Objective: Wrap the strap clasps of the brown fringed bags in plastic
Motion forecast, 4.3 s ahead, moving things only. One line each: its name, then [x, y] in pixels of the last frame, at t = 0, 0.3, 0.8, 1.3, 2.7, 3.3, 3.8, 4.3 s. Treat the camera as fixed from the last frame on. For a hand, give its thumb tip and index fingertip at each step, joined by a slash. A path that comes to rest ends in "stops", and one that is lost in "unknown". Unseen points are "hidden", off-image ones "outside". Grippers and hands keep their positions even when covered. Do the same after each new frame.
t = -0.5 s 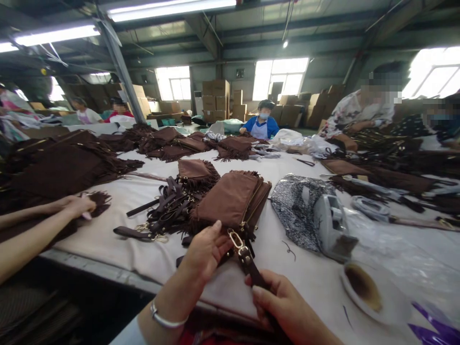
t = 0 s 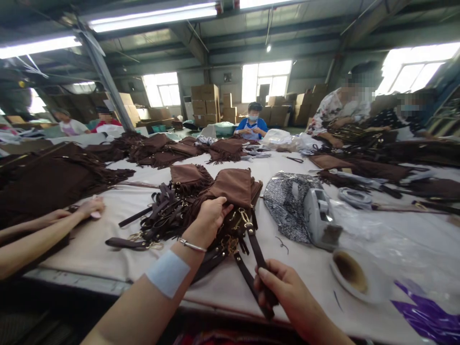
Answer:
long clear plastic sleeve: hidden hidden hidden hidden [270, 241] [266, 277] [274, 285] [278, 285]
left hand: [225, 197]/[221, 194] [232, 225]/[232, 226] [256, 240]/[254, 243] [253, 241]/[252, 246] [242, 241]/[240, 248] [260, 250]/[251, 252] [270, 254]/[261, 257] [263, 246]/[260, 248]
right hand: [257, 268]/[257, 284] [258, 277]/[257, 292] [306, 271]/[303, 275] [309, 228]/[312, 239] [271, 217]/[268, 219] [265, 257]/[263, 260] [272, 242]/[269, 249] [275, 246]/[277, 255]

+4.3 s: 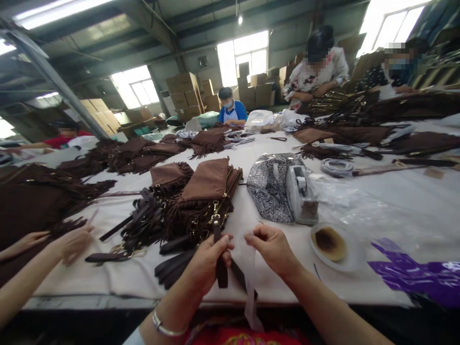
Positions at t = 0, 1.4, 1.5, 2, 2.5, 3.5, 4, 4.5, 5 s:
brown fringed bag with wrist strap: [206, 182] [187, 191] stops
long clear plastic sleeve: [249, 275] [236, 301] [237, 301] [235, 303] [232, 306] [236, 245] [237, 246] [233, 246] [230, 248]
left hand: [230, 239]/[231, 241] [219, 247]/[220, 245] [220, 247]/[221, 246] [221, 248]/[221, 251] [230, 255]/[231, 254] [210, 209]/[217, 215] [216, 208]/[219, 210] [209, 215]/[212, 210] [205, 213]/[214, 207]
right hand: [247, 235]/[251, 243] [236, 269]/[242, 276] [236, 267]/[243, 276] [236, 270]/[240, 277] [230, 267]/[230, 265] [221, 216]/[226, 224] [219, 214]/[225, 222] [217, 209]/[222, 218] [212, 209]/[220, 220]

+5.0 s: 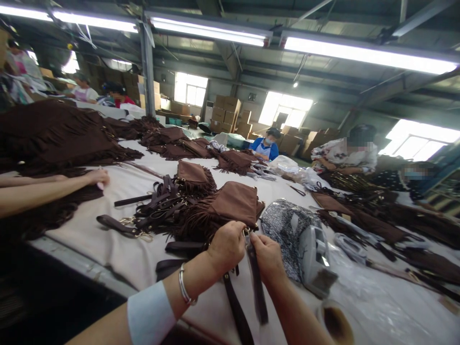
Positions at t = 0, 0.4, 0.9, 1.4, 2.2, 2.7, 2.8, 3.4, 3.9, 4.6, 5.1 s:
long clear plastic sleeve: [257, 280] [254, 286] [253, 290] [250, 290] [228, 294] [232, 260] [233, 257] [236, 248] [237, 247] [238, 245] [234, 248]
left hand: [242, 233]/[250, 231] [248, 235]/[251, 238] [243, 226]/[243, 231] [241, 229]/[239, 227] [249, 246]/[243, 257] [239, 256]/[236, 265] [239, 255]/[237, 266] [244, 253]/[236, 263] [245, 253]/[237, 261] [245, 254]/[238, 263] [242, 253]/[236, 265]
right hand: [250, 232]/[249, 246] [250, 227]/[248, 238] [250, 267]/[246, 279] [244, 289]/[242, 302] [254, 254]/[247, 266] [237, 235]/[241, 246] [239, 234]/[242, 247] [307, 275]/[301, 277] [346, 307]/[340, 308] [334, 260]/[331, 265] [330, 279]/[328, 284]

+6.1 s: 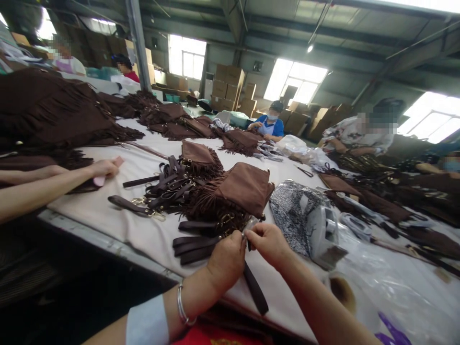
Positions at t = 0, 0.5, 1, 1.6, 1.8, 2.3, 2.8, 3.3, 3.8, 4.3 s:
long clear plastic sleeve: [246, 236] [246, 231] [245, 259] [244, 295] [244, 296] [250, 299] [253, 294] [253, 294] [256, 293] [258, 295]
left hand: [244, 240]/[245, 248] [242, 242]/[246, 237] [252, 240]/[253, 247] [253, 252]/[255, 258] [253, 250]/[254, 261] [259, 263]/[260, 271] [253, 252]/[254, 260] [252, 252]/[250, 258] [249, 255]/[251, 257] [249, 248]/[250, 255]
right hand: [246, 232]/[250, 245] [248, 234]/[250, 245] [257, 244]/[257, 241] [254, 252]/[255, 247] [252, 249]/[253, 245] [255, 254]/[253, 261] [258, 253]/[254, 257] [257, 254]/[251, 258] [256, 255]/[253, 262] [253, 254]/[255, 267]

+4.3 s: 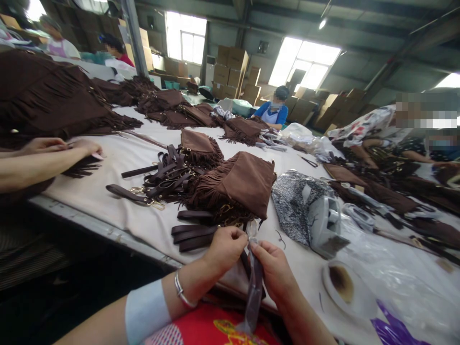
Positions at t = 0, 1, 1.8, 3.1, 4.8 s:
brown fringed bag with wrist strap: [244, 185] [245, 184] [247, 183] [248, 177] [245, 175]
long clear plastic sleeve: [254, 283] [250, 252] [246, 275] [191, 215] [191, 215]
left hand: [247, 237]/[248, 243] [251, 230]/[250, 242] [256, 229]/[253, 238] [251, 228]/[248, 229] [253, 219]/[246, 220]
right hand: [251, 243]/[252, 255] [253, 245]/[253, 252] [247, 243]/[245, 256] [243, 237]/[243, 250] [395, 277]/[387, 288]

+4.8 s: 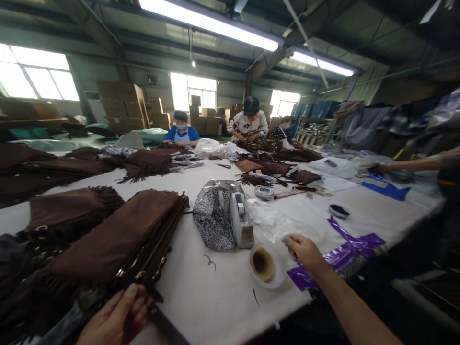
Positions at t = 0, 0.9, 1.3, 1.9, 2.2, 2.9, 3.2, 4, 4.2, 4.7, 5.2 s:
brown fringed bag with wrist strap: [115, 238] [87, 254] [93, 252] [98, 248] [87, 252] [95, 249] [95, 248] [88, 252] [90, 252] [98, 248] [93, 249]
short clear plastic sleeve: [285, 241] [123, 320] [129, 314] [152, 336] outside outside outside outside outside outside [114, 328]
left hand: [142, 289]/[140, 292] [119, 316]/[119, 325] [119, 315]/[118, 327] [104, 312]/[125, 319] [109, 318]/[116, 336] [121, 320]/[128, 326] [120, 321]/[126, 328] [116, 324]/[118, 335] [119, 323]/[118, 336] [108, 336]/[114, 343] [100, 306]/[110, 313]
right hand: [283, 237]/[285, 248] [135, 301]/[140, 299] [132, 294]/[142, 303] [150, 297]/[162, 305] [144, 323]/[155, 332] [140, 334]/[147, 342] [139, 333]/[146, 339] [138, 325]/[140, 334] [136, 327]/[140, 336] [126, 310]/[134, 318] [115, 300]/[124, 308]

